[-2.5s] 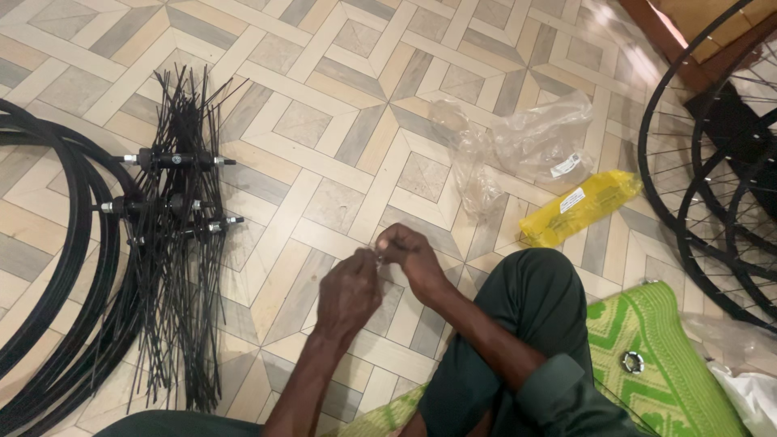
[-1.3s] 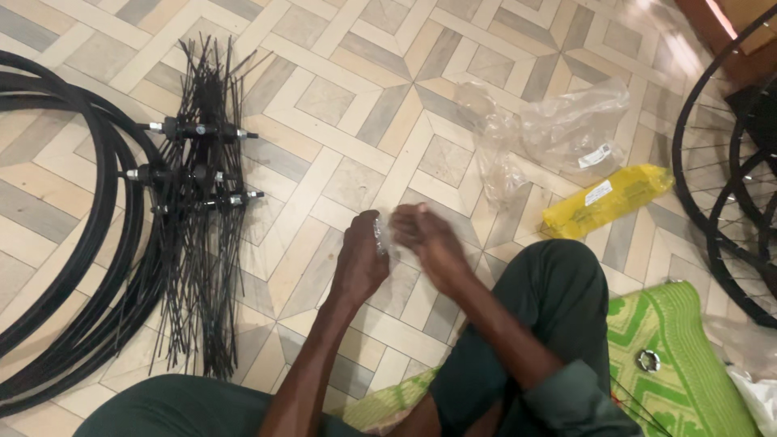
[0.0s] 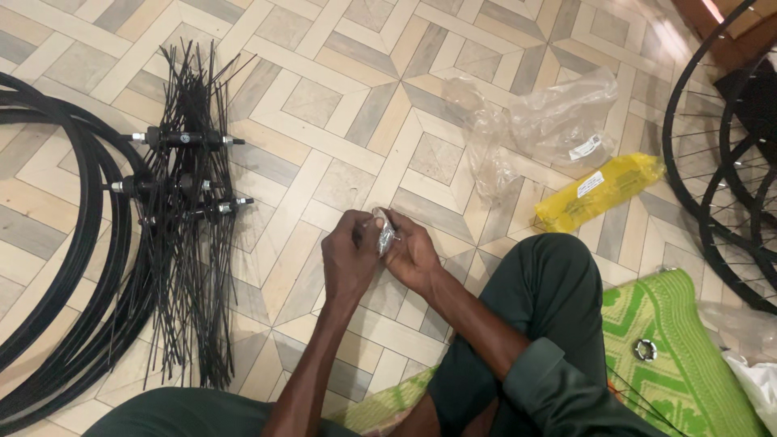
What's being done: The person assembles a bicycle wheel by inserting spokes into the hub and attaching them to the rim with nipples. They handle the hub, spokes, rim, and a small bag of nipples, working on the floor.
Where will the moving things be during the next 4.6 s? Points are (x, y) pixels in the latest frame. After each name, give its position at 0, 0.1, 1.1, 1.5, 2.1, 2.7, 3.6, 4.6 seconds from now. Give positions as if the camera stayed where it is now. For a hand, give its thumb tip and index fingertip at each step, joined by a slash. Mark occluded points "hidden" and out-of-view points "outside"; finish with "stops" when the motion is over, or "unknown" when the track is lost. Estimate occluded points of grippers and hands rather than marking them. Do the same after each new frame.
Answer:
small clear nipple bag: (385, 233) (386, 232) (383, 231) (385, 229) (387, 226) (391, 220) (387, 220) (451, 135)
bunch of silver spoke nipples: (385, 240) (388, 242) (391, 239) (395, 236) (397, 233) (403, 235) (401, 233) hidden
left hand: (380, 221)/(374, 223) (386, 223)/(379, 223) (376, 221)/(375, 223) (379, 223)/(377, 224) (381, 229)/(379, 225) (391, 220)/(389, 218) (390, 224)/(387, 219) (466, 185)/(442, 148)
right hand: (395, 210)/(379, 211) (390, 208)/(378, 207) (391, 212)/(381, 218) (393, 210)/(382, 217) (395, 207)/(385, 213) (398, 201)/(388, 208) (399, 200)/(382, 211) (412, 207)/(384, 211)

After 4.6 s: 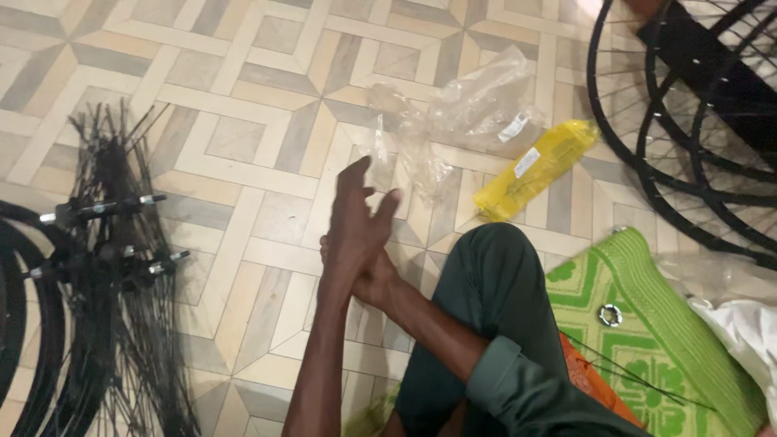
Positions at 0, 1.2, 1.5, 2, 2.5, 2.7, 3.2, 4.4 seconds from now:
small clear nipple bag: (380, 143) (362, 146) (362, 146) (362, 146) (363, 149) (400, 148) (415, 134) (415, 134)
crumpled clear plastic wrapper: (410, 140) (410, 140) (410, 140) (410, 140) (408, 117) (433, 140) (414, 81) (414, 81)
clear plastic bag with white label: (482, 103) (482, 103) (482, 103) (482, 103) (482, 103) (495, 103) (464, 54) (464, 54)
yellow plastic packet: (534, 169) (534, 169) (534, 169) (534, 169) (534, 169) (534, 169) (538, 169) (489, 118)
left hand: (396, 193)/(367, 161) (335, 329)/(338, 322) (346, 326)/(349, 319) (362, 334)/(358, 327) (353, 326)/(352, 321) (359, 328)/(358, 319) (355, 361)/(352, 349) (424, 391)/(401, 371)
right hand: (360, 221)/(333, 231) (624, 259)/(622, 276) (606, 270)/(615, 289) (598, 249)/(606, 251) (369, 184)/(355, 146) (400, 161)/(390, 128) (509, 194)/(566, 160) (464, 241)/(473, 227)

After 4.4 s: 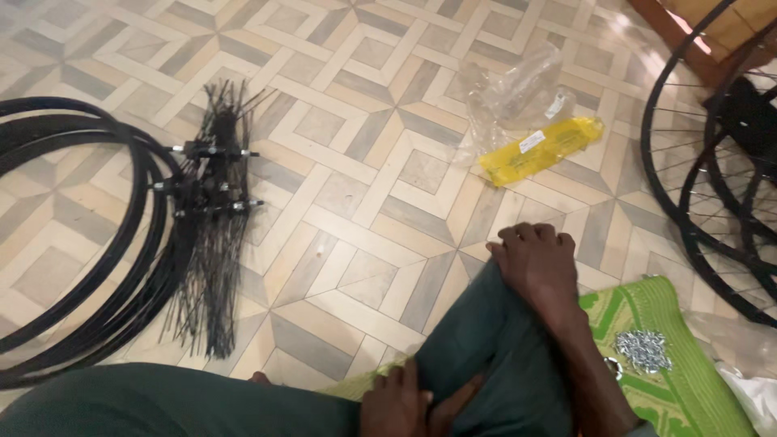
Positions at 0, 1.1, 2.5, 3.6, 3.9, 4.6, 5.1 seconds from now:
black bicycle rim: (36, 225) (36, 225) outside (306, 104) (374, 195) (441, 184) (394, 215)
left hand: (427, 385)/(409, 362) (390, 347)/(383, 337) outside (261, 168)/(263, 194) (326, 260)/(334, 281) (400, 250)/(407, 255) (369, 305)/(381, 310)
right hand: (494, 249)/(505, 239) (434, 279)/(434, 275) (441, 278)/(442, 277) (442, 196)/(444, 191) (500, 208)/(504, 201) (555, 198)/(557, 194) (503, 219)/(511, 208)

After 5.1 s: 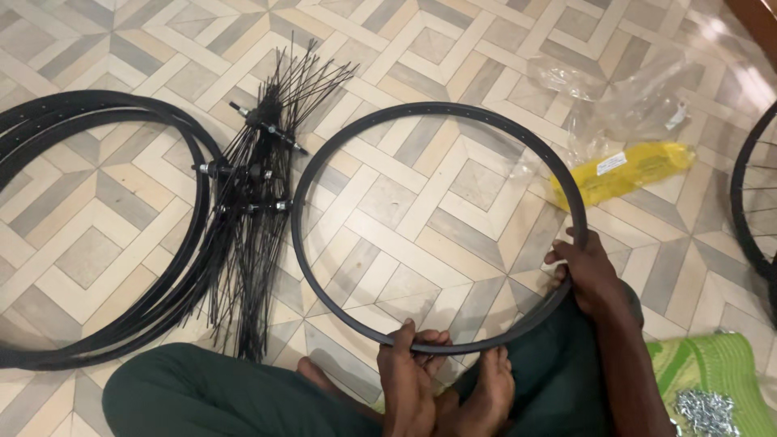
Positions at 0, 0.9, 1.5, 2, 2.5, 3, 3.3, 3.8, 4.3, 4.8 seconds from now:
black hub with spokes: (268, 127) (268, 127) (268, 127) (268, 127) (260, 102) (243, 81) (244, 74) (247, 75) (241, 63) (256, 32)
left hand: (406, 323)/(418, 329) (267, 224)/(227, 193) (297, 262)/(265, 238) (311, 268)/(303, 272) (280, 235)/(284, 243) (259, 234)/(253, 235) (267, 235)/(258, 236) (267, 238)/(257, 236) (266, 236)/(257, 233) (264, 232)/(257, 231)
right hand: (557, 244)/(566, 231) (550, 268)/(577, 246) (546, 239)/(585, 209) (296, 125)/(333, 120) (252, 126)/(301, 109) (231, 86)/(289, 81) (246, 89)/(288, 68) (250, 85)/(292, 64) (254, 72)/(287, 64) (272, 44)/(308, 34)

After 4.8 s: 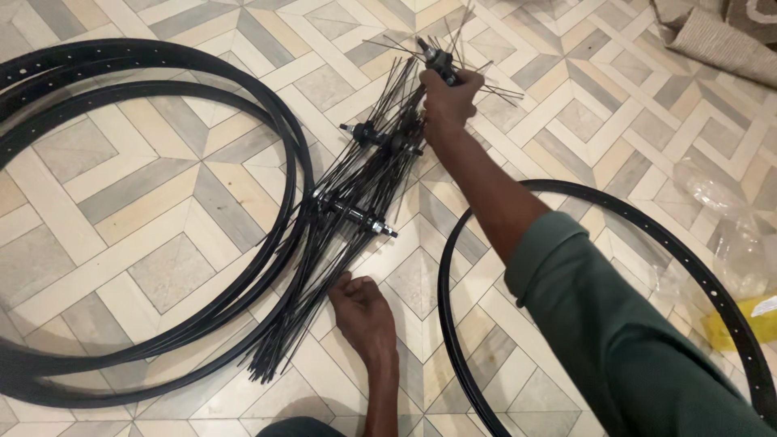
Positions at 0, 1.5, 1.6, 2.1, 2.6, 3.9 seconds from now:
black hub with spokes: (441, 64) (513, 97) (514, 101) (512, 103) (613, 57) outside
left hand: (367, 279)/(352, 273) (358, 287)/(352, 280) (359, 287)/(353, 280) (356, 287)/(349, 283) (353, 286)/(345, 286) (618, 227)/(624, 209)
right hand: (424, 73)/(460, 72) (520, 108)/(533, 92) (519, 114)/(530, 98) (506, 119)/(520, 107) (594, 70)/(608, 70) outside

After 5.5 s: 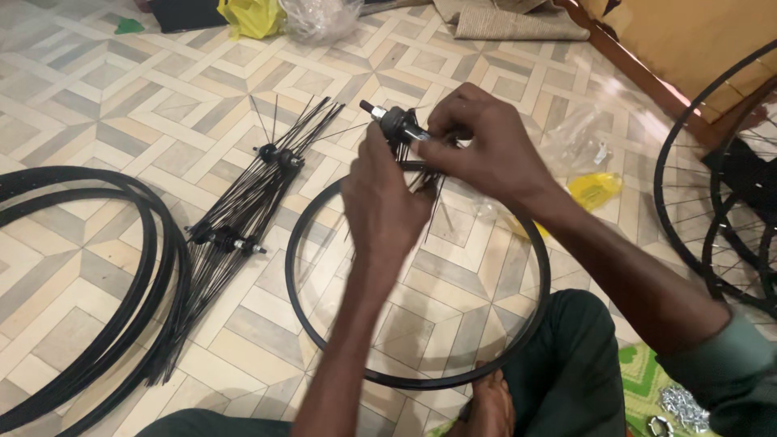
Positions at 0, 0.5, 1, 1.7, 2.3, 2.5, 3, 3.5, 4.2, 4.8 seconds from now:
black hub with spokes: (407, 129) (426, 138) (431, 144) (406, 214) (411, 210) (410, 207) (408, 204) stops
left hand: (436, 175)/(379, 118) (402, 161)/(391, 126) (398, 160)/(388, 134) (387, 232)/(382, 233) (398, 224)/(396, 193) (394, 229)/(394, 216) (402, 239)/(399, 239) (401, 229)/(407, 232) (406, 222)/(403, 233) (417, 228)/(408, 230)
right hand: (426, 151)/(437, 137) (437, 216)/(428, 134) (393, 233)/(387, 225) (458, 301)/(469, 318) (447, 295)/(448, 305) (443, 294)/(447, 306) (437, 285)/(433, 295) (438, 308)/(432, 297) (446, 277)/(427, 288) (446, 278)/(428, 291)

